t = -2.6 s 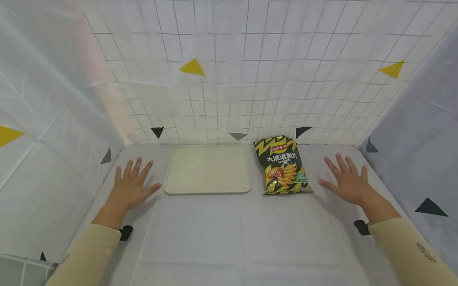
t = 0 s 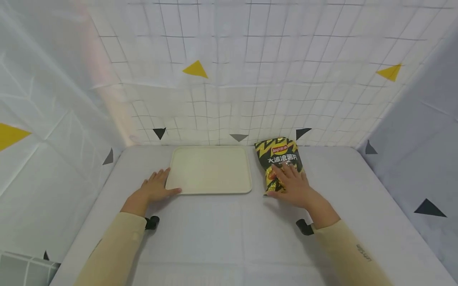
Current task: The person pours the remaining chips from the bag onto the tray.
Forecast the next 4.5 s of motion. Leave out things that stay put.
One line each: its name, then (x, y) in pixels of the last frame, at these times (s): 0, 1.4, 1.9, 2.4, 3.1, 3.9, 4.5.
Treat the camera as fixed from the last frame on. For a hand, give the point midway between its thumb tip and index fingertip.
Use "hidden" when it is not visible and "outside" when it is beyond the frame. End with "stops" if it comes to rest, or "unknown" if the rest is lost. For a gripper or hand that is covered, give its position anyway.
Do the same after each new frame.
right hand: (275, 179) (272, 181) (269, 181) (272, 179) (275, 179) (274, 186) (278, 188)

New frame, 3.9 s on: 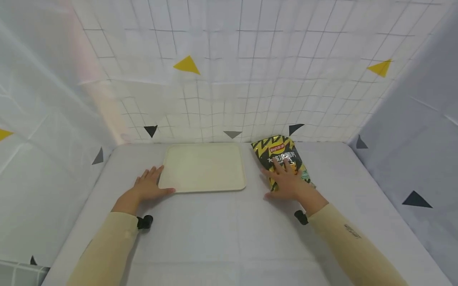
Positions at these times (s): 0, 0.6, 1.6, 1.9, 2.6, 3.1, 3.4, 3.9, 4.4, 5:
black and yellow chip bag: (280, 162) (281, 162) (277, 161) (283, 165) (291, 164) (292, 163) (290, 154) (295, 150) (300, 150) (305, 149)
right hand: (268, 183) (272, 185) (287, 182) (296, 192) (280, 184) (285, 177) (288, 169) (299, 154) (308, 158) (317, 160)

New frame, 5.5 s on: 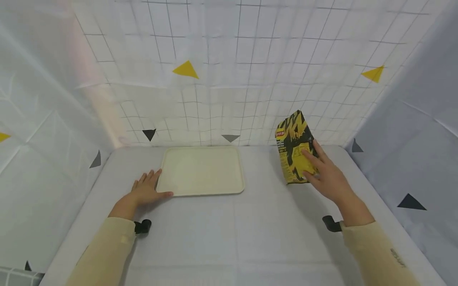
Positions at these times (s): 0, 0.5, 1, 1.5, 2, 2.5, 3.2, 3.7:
black and yellow chip bag: (296, 150) (290, 149) (289, 149) (287, 148) (283, 148) (280, 146) (264, 141) (251, 143)
right hand: (308, 162) (309, 166) (310, 164) (308, 163) (309, 163) (312, 160) (295, 147) (276, 142)

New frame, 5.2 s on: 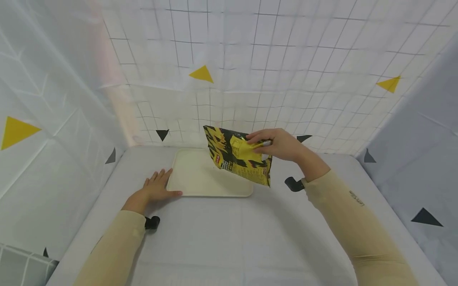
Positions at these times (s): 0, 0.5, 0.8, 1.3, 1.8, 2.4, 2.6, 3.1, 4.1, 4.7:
right hand: (256, 148) (258, 148) (258, 145) (254, 147) (254, 148) (255, 145) (253, 144) (248, 145) (253, 144) (256, 144)

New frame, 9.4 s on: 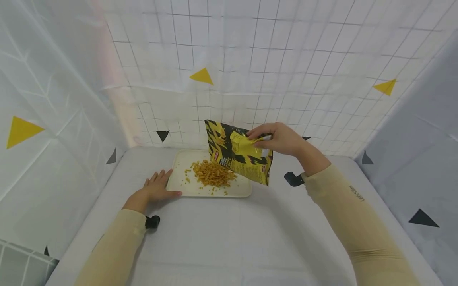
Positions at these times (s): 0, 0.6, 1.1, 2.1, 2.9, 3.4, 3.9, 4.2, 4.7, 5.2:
black and yellow chip bag: (239, 152) (240, 152) (239, 150) (240, 152) (235, 149) (234, 154) (238, 151) (241, 149) (247, 147) (249, 156)
right hand: (256, 144) (256, 143) (256, 143) (255, 141) (250, 141) (247, 142) (253, 140) (256, 140) (266, 140) (263, 145)

